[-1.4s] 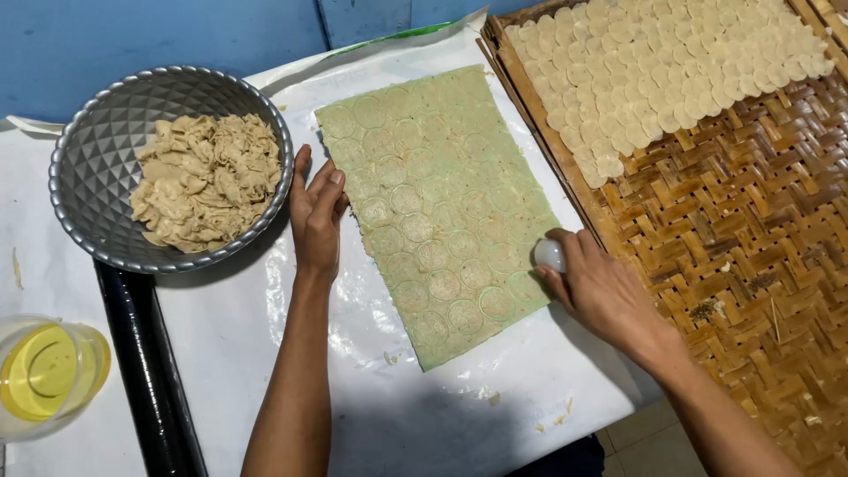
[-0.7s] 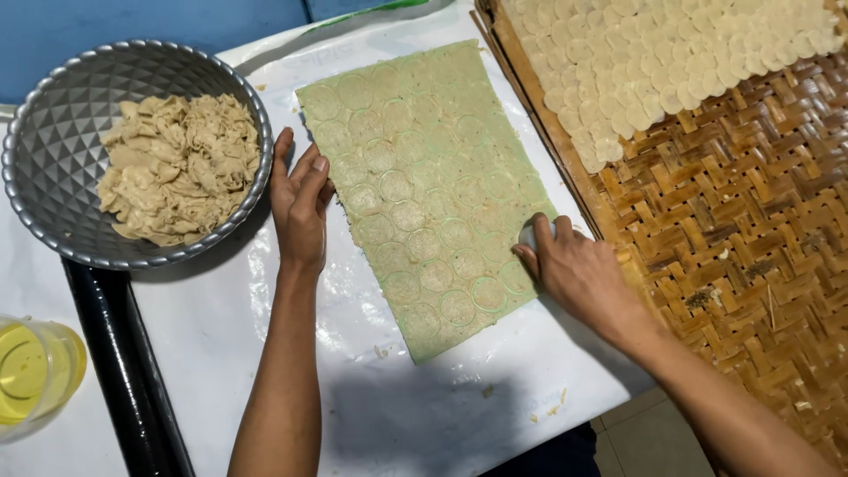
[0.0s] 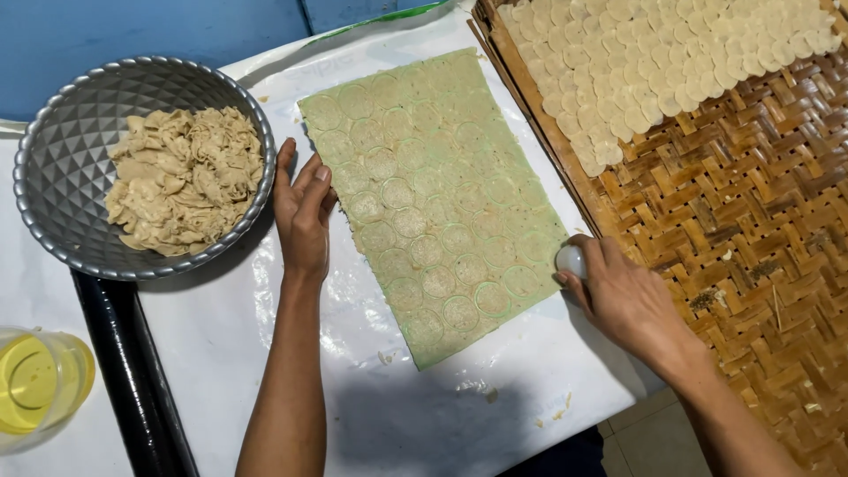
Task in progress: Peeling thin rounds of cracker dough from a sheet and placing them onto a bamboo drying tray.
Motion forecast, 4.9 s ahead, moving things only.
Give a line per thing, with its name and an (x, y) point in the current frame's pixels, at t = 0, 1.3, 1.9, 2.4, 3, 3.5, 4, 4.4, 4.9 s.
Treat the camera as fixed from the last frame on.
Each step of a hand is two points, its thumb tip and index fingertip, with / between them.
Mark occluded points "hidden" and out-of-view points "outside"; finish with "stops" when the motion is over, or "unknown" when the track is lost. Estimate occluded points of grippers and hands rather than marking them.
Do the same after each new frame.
green board with dough sheet: (431, 203) (437, 218) (473, 232) stops
white round dough cutter: (571, 262) (539, 376) (538, 389) (544, 366) stops
left hand: (326, 169)/(292, 143) (311, 163)/(315, 123) (345, 190)/(345, 169) (326, 191)/(324, 159) (326, 195)/(332, 189) (333, 207)/(336, 209) (347, 232)/(349, 236) (364, 250)/(364, 251) (385, 282)/(376, 275)
right hand: (567, 268)/(579, 247) (524, 353)/(541, 328) (525, 366)/(541, 339) (537, 363)/(545, 336) (542, 367)/(545, 339) (541, 365)/(539, 339) (535, 365)/(537, 340) (537, 365)/(537, 339) (542, 367)/(539, 342)

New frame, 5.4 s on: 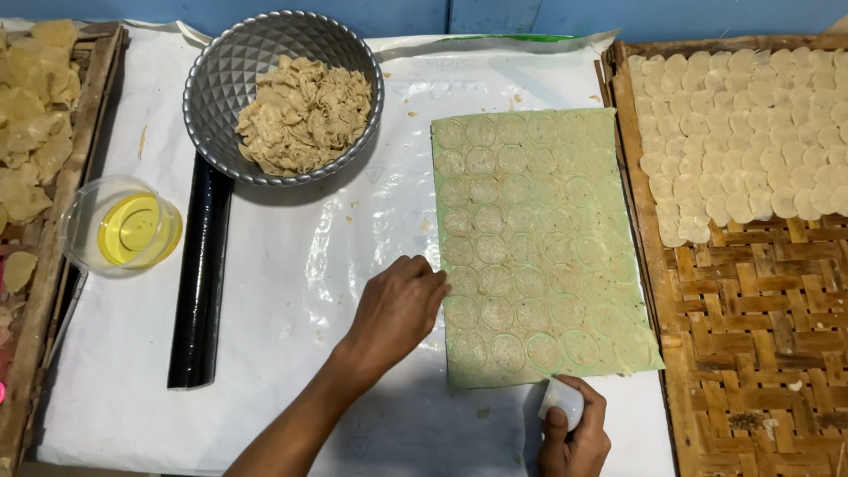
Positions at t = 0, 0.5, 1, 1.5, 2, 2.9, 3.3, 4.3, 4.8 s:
green board with dough sheet: (541, 246) (541, 246) (541, 246) (541, 246) (541, 246) (541, 246) (541, 246) (517, 240) (524, 247)
white round dough cutter: (562, 403) (565, 407) (566, 404) (566, 408) (566, 405) (425, 318) (340, 277) stops
left hand: (441, 287)/(439, 286) (446, 321)/(449, 311) (443, 338)/(447, 333) (451, 375)/(452, 371) (471, 400)/(466, 401) (285, 148)/(284, 145) (357, 223)/(344, 235) (431, 268)/(446, 251) (431, 268)/(444, 252)
right hand: (557, 404)/(565, 382) (562, 408)/(568, 384) (562, 408)/(569, 384) (564, 411)/(570, 386) (561, 409)/(569, 384) (404, 322)/(436, 284) (383, 370)/(385, 299) (474, 292)/(467, 281) (467, 278)/(463, 270)

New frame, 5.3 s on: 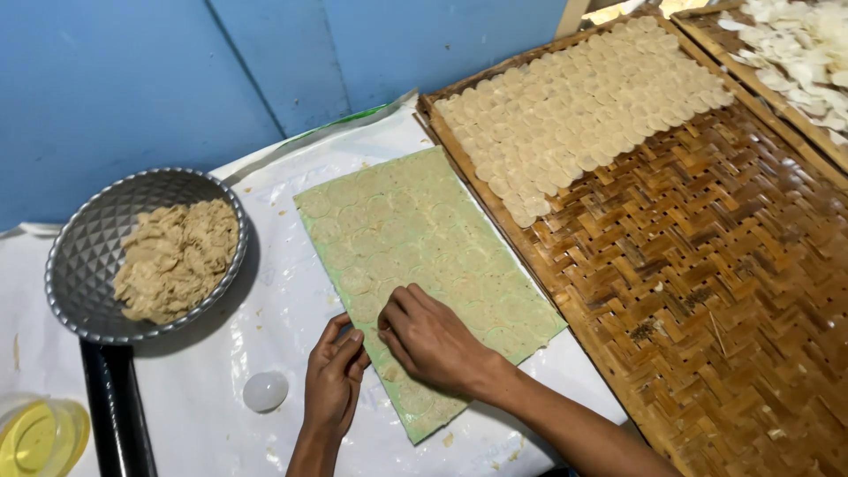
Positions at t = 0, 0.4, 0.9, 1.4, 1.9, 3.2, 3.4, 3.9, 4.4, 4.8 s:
green board with dough sheet: (421, 284) (425, 284) (420, 287) (424, 290) (424, 286) (425, 295) (425, 297) (427, 300) stops
thin dough round: hidden (385, 338) (446, 312) (546, 212) (553, 215) (550, 198) (550, 198) (550, 198) hidden hidden
thin dough round: hidden hidden hidden hidden hidden (417, 327) (416, 334) (497, 275) (573, 194) (577, 192)
left hand: (359, 338)/(362, 316) (360, 338)/(362, 316) (361, 340)/(357, 320) (363, 340)/(359, 319) (365, 338)/(368, 308) (368, 341)/(371, 314) (368, 341)/(370, 310) (370, 345)/(368, 313) (375, 353)/(374, 305) (377, 355)/(376, 302)
right hand: (382, 330)/(389, 328) (390, 337)/(394, 334) (455, 316)/(448, 308) (555, 211)/(556, 207) (559, 196)/(563, 189) (415, 328)/(425, 328) (416, 332)/(425, 334) (511, 272)/(506, 267) (577, 193)/(579, 188) (580, 187)/(581, 182)

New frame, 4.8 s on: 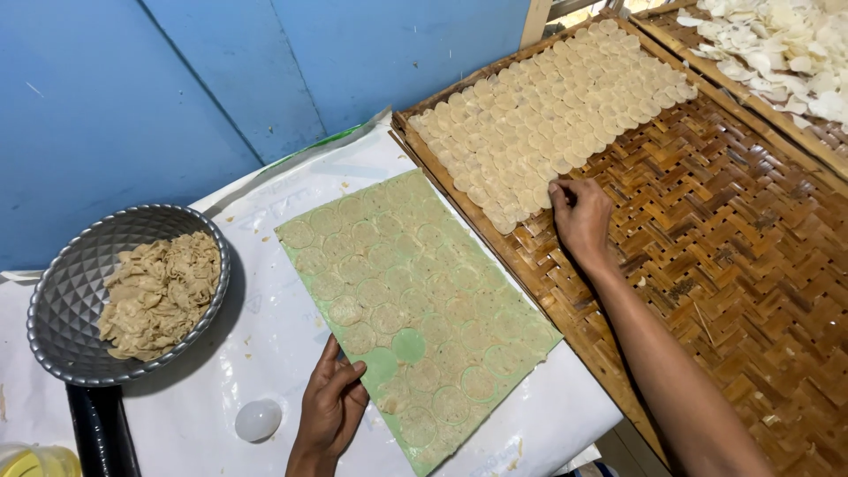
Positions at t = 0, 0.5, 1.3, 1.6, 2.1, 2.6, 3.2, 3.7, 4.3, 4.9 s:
green board with dough sheet: (415, 313) (423, 277) (457, 279) stops
thin dough round: hidden hidden (434, 369) (434, 369) (434, 369) (437, 365) (433, 365) (480, 315) (557, 192) (563, 185)
left hand: (363, 372)/(360, 319) (377, 353)/(369, 294) (406, 338)/(388, 286) (404, 342)/(400, 288) stops
right hand: (554, 188)/(556, 183) (571, 194)/(560, 194) (441, 353)/(434, 350) (436, 356)/(438, 346) (431, 359)/(437, 351) (443, 361)/(444, 358) (443, 362)/(444, 359) (490, 311)/(485, 306) (568, 187)/(565, 184) (568, 179)/(571, 167)

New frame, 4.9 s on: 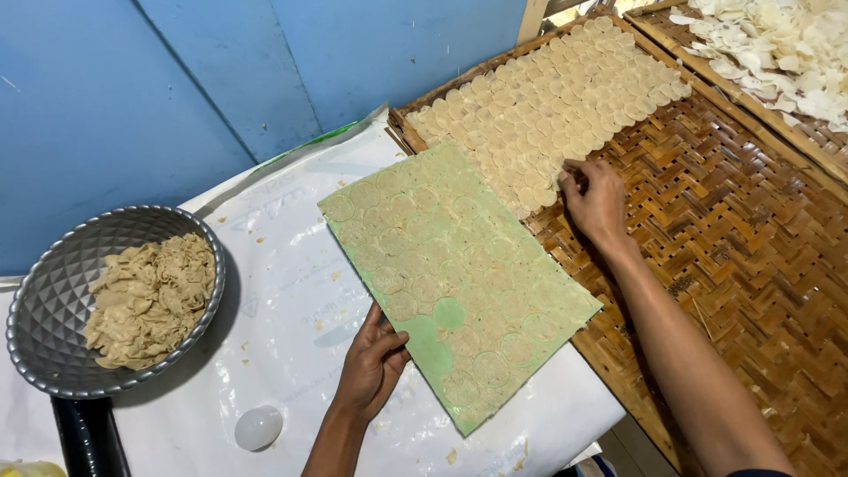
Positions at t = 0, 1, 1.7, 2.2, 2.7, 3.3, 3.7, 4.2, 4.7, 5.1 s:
thin dough round: hidden hidden (479, 292) (476, 289) (475, 297) (479, 293) (496, 266) (451, 292) (516, 259) (557, 201)
right hand: (565, 177)/(568, 165) (481, 293)/(481, 287) (478, 296)/(483, 287) (474, 296)/(478, 287) (476, 300)/(480, 299) (487, 290)/(483, 286) (503, 271)/(497, 268) (464, 303)/(460, 300) (528, 256)/(526, 254) (563, 200)/(564, 198)

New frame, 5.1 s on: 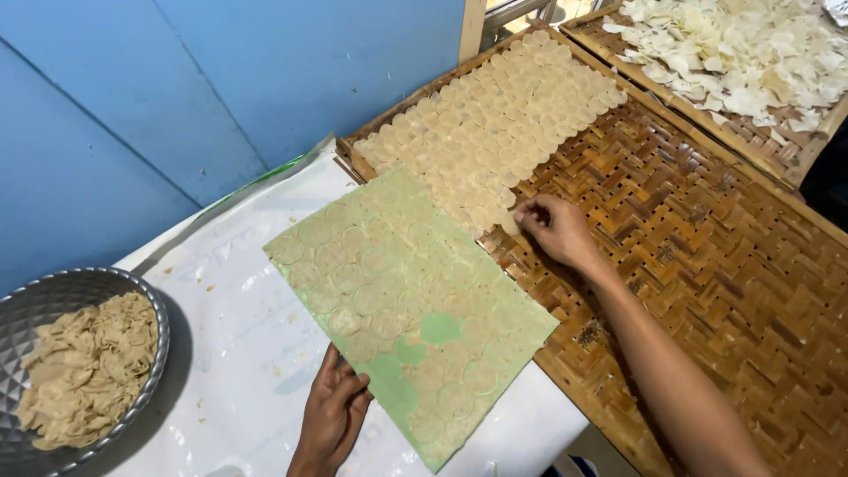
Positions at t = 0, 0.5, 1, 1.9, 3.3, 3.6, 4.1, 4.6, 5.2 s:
green board with dough sheet: (409, 310) (416, 306) (446, 282) (460, 281) (449, 279) (456, 280) stops
thin dough round: (510, 221) (524, 196) (532, 190) (532, 190) (532, 190) (532, 190) (532, 190) hidden hidden
thin dough round: hidden hidden hidden (461, 339) (502, 291) (536, 264) (541, 199) (545, 179) (542, 180)
left hand: (364, 386)/(356, 330) (368, 386)/(362, 328) (391, 343)/(384, 288) (403, 340)/(404, 285) stops
right hand: (518, 217)/(519, 215) (525, 191)/(527, 179) (548, 203)/(542, 193) (463, 344)/(458, 333) (508, 293)/(502, 286) (546, 265)/(540, 264) (548, 195)/(545, 188) (546, 172)/(549, 166) (473, 255)/(463, 244)

